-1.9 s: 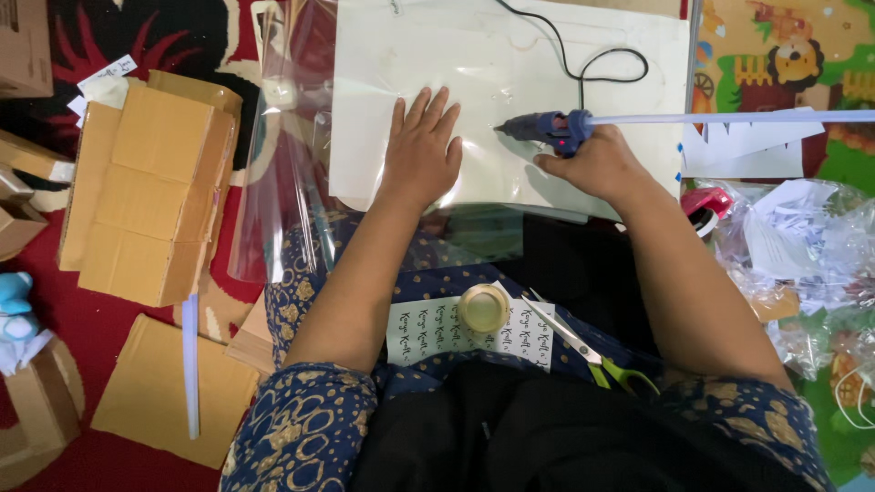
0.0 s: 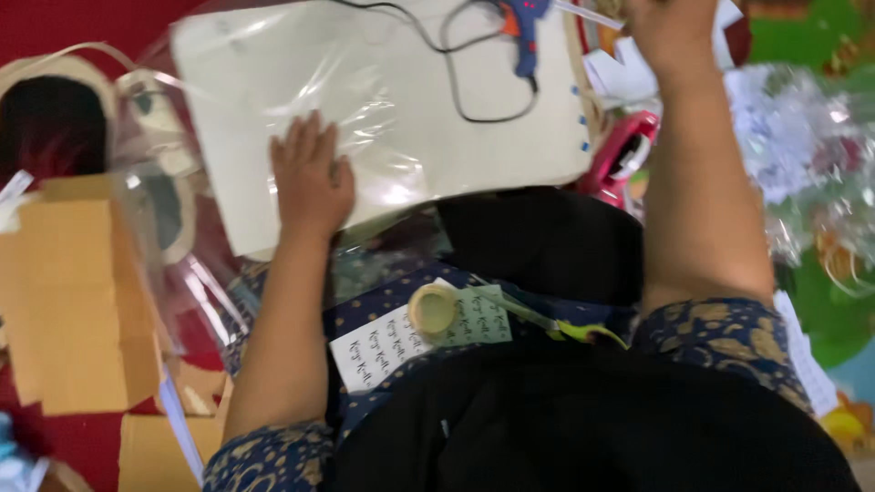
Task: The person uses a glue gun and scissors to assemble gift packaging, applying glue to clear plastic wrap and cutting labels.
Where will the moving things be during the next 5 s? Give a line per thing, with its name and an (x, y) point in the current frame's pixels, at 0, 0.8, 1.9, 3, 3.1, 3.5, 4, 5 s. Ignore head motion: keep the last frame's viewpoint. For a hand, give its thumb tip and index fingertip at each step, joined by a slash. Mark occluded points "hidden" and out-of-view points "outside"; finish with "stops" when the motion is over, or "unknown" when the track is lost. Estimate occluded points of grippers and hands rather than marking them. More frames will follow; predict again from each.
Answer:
clear plastic wrap sheet: (280, 184) (266, 172) (258, 213) (249, 211) (250, 210) (253, 209) (250, 206) (253, 202)
cream ribbon strip: hidden hidden (370, 137) (375, 128) (374, 128) (372, 128) (397, 125) (395, 92)
right hand: outside/(653, 8) (571, 142)/(572, 139) (374, 130)/(370, 122) (372, 141)/(377, 107) (369, 139)/(378, 105) (358, 138)/(381, 106) (416, 117)/(418, 94) (388, 74)/(389, 33)

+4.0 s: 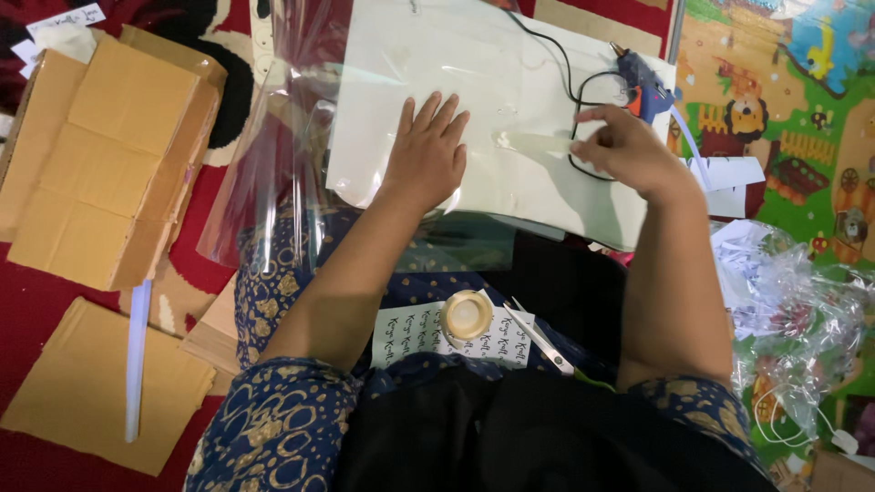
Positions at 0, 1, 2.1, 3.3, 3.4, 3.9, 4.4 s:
cream ribbon strip: (547, 142) (553, 115) (531, 126) (551, 126) stops
right hand: (575, 144)/(575, 126) (560, 98)/(577, 66) (537, 91)/(517, 86) (518, 145)/(507, 102) (516, 144)/(504, 104) (509, 140)/(499, 110) (523, 140)/(505, 111)

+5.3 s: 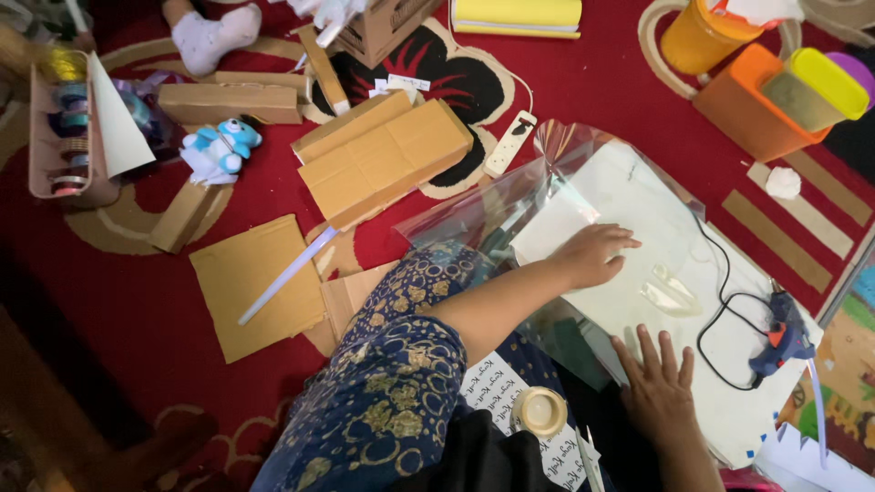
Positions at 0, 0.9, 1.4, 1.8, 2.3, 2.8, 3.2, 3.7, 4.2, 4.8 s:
clear plastic wrap sheet: (567, 246) (590, 245) (607, 242) (650, 269) (575, 332) (532, 289) (543, 239) (570, 270) (532, 296) (569, 280)
cream ribbon strip: (677, 294) (675, 291) (697, 329) (717, 366) (747, 420) (671, 351) (648, 326) (670, 345) (646, 320) (646, 320)
left hand: (624, 257)/(640, 244) (465, 315)/(474, 254) (447, 201)/(459, 194) unknown
right hand: (630, 388)/(617, 340) (652, 325)/(649, 322) (754, 290)/(758, 282) outside/(850, 329) (743, 268)/(728, 264) (679, 256)/(677, 253) (682, 238)/(680, 238) (723, 276)/(733, 269) (765, 491)/(770, 485) (664, 433)/(669, 438)

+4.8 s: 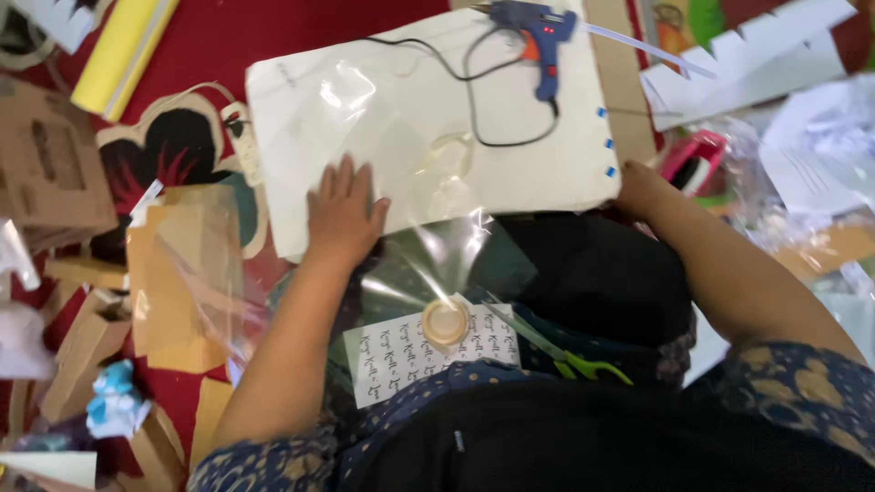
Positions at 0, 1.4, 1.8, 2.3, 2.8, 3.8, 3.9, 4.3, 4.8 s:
blue hot glue gun: (543, 34) (543, 34) (543, 34) (543, 42) outside (470, 137) (457, 155) (424, 170) (416, 173)
clear plastic wrap sheet: (349, 225) (252, 228) (252, 229) (296, 235) (287, 235) (277, 241) (275, 242) (274, 245) (275, 251)
cream ribbon strip: hidden (400, 109) (347, 171) (350, 169) (345, 173) (343, 171) stops
left hand: (386, 202)/(366, 167) (359, 183)/(358, 165) (370, 186)/(360, 183) (372, 182)/(360, 188) (357, 182)/(350, 199) (354, 179)/(347, 197) (351, 179)/(356, 188) (350, 179)/(351, 191) (352, 177)/(350, 193)
right hand: (603, 193)/(613, 191) (414, 152)/(410, 107) (348, 181)/(342, 150) (536, 79)/(584, 64) (596, 17)/(624, 13) (470, 167)/(479, 166) (454, 180)/(464, 155) (434, 189)/(458, 179) (428, 194)/(443, 184)

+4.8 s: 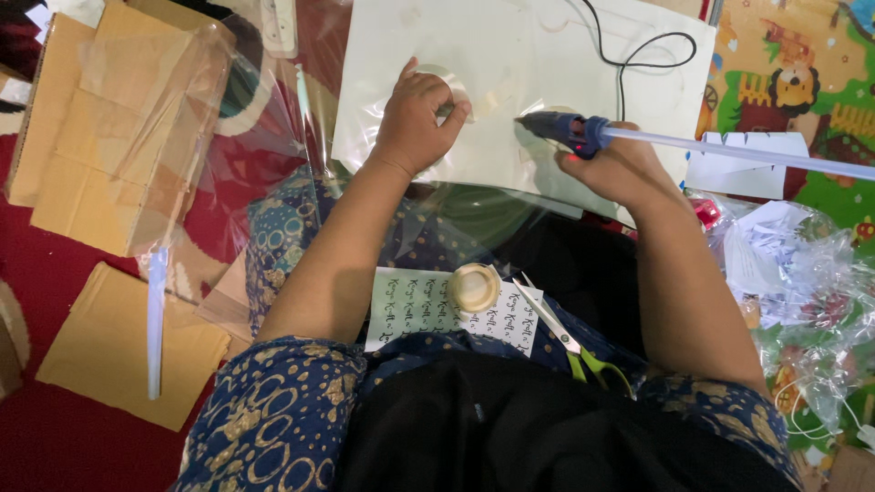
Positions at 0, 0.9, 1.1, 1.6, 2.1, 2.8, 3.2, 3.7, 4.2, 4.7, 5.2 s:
blue hot glue gun: (571, 133) (584, 167) (587, 166) (594, 168) (596, 168) (771, 31) (694, 43) (700, 57) stops
clear plastic wrap sheet: (328, 144) (333, 148) (334, 151) (335, 148) (333, 148) (346, 131) (345, 133) (351, 128) (339, 122) (352, 120) (357, 123)
cream ribbon strip: (446, 85) (450, 83) (451, 83) (451, 82) (450, 81) (455, 84) (451, 84) (445, 79) outside (539, 154) (537, 157)
left hand: (465, 102)/(449, 117) (464, 102)/(456, 117) (466, 102)/(451, 117) (466, 102)/(447, 118) (464, 101)/(457, 115) (464, 101)/(448, 120) (463, 103)/(443, 119) (470, 100)/(451, 113) (471, 102)/(465, 112) (484, 120)/(471, 125) (483, 118)/(472, 124)
right hand: (561, 158)/(568, 154) (576, 194)/(590, 198) (586, 192)/(605, 196) (589, 193)/(599, 196) (587, 194)/(608, 200) (729, 40)/(731, 49) (675, 43)/(702, 83) (463, 91)/(467, 70) (637, 14)/(637, 22) (544, 152)/(552, 157) (527, 150)/(550, 154)

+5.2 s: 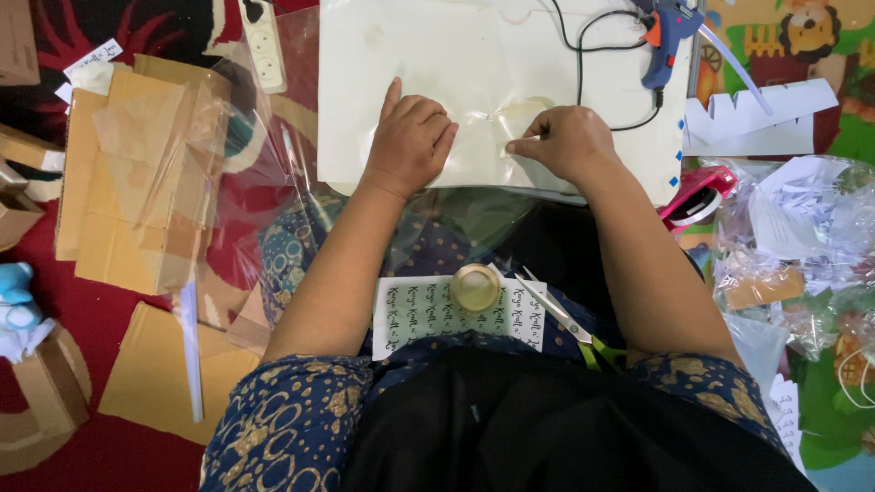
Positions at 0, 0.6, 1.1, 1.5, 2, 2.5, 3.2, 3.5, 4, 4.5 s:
clear plastic wrap sheet: (335, 148) (336, 147) (332, 154) (328, 152) (305, 143) (305, 150) (302, 146) (314, 176) (348, 217) (375, 207)
cream ribbon strip: (517, 153) (512, 152) (561, 141) (580, 131) (538, 132) (525, 142) (524, 145) (526, 142) (509, 120) (531, 134)
right hand: (505, 147)/(531, 148) (505, 149)/(530, 149) (591, 149)/(599, 137) (622, 116)/(651, 93) (533, 104)/(533, 90) (497, 117)/(505, 94) (493, 119)/(510, 96) (523, 89)/(520, 85) (532, 122)/(516, 109) (553, 119)/(557, 127)

